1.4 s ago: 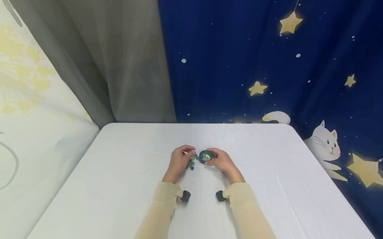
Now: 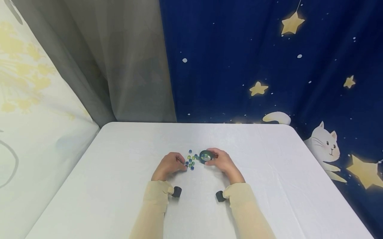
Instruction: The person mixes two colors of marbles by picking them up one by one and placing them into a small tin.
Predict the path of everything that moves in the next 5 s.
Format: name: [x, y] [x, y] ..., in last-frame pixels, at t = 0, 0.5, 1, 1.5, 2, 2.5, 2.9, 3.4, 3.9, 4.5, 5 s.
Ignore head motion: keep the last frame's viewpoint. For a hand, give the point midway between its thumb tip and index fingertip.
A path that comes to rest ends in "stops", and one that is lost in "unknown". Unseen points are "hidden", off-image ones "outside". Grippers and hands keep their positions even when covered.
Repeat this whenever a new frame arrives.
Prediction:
dark blue marble: [186, 167] [186, 166] [186, 166] [186, 166] [186, 164] [186, 162] [187, 156] [188, 156] [189, 155] [192, 153] [195, 153]
left hand: [182, 167] [182, 167] [182, 167] [182, 167] [181, 166] [182, 164] [183, 157] [184, 157] [185, 156] [189, 154] [193, 153]

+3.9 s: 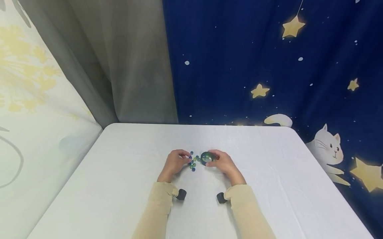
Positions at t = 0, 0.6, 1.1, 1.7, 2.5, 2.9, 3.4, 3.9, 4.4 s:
dark blue marble: [190, 157] [194, 155] [197, 154] [198, 152] [201, 153] [201, 153] hidden hidden hidden
left hand: [187, 158] [191, 156] [194, 155] [195, 152] [198, 153] [198, 153] [198, 152] [195, 152] [192, 153]

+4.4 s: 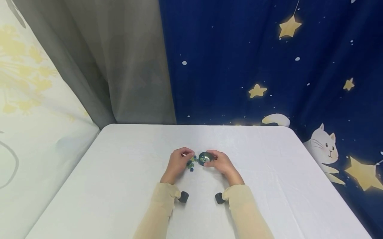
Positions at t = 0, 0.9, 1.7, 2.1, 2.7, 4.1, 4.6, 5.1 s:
dark blue marble: hidden [188, 164] [188, 164] [188, 164] [187, 163] [190, 155] [194, 152] [197, 151]
left hand: [190, 153] [184, 162] [183, 164] [184, 165] [184, 165] [187, 156] [190, 152] [193, 151]

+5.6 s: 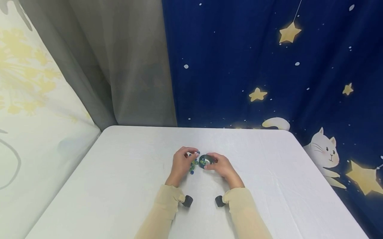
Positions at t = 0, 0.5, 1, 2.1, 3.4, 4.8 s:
left hand: [194, 153] [197, 153] [198, 152] [187, 155] [185, 160] [186, 157]

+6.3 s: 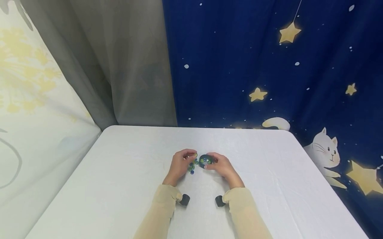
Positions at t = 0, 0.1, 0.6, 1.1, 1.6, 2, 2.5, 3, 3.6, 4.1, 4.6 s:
yellow-green glass marble: [195, 155] [196, 155] [197, 153] [199, 152] [201, 152] [203, 151] hidden hidden hidden hidden hidden
left hand: [193, 155] [193, 154] [194, 152] [196, 152] [198, 152] [199, 152] [191, 152] [188, 159] [186, 165] [187, 167] [187, 168]

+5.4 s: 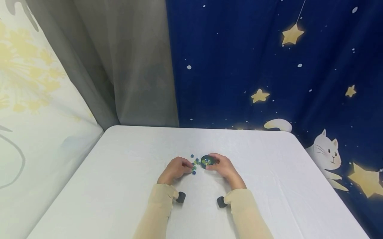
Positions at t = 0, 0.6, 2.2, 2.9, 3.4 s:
green glass marble: [192, 169] [192, 169] [191, 164] [191, 157] [193, 155]
left hand: [188, 169] [188, 170] [187, 163] [187, 157] [189, 155]

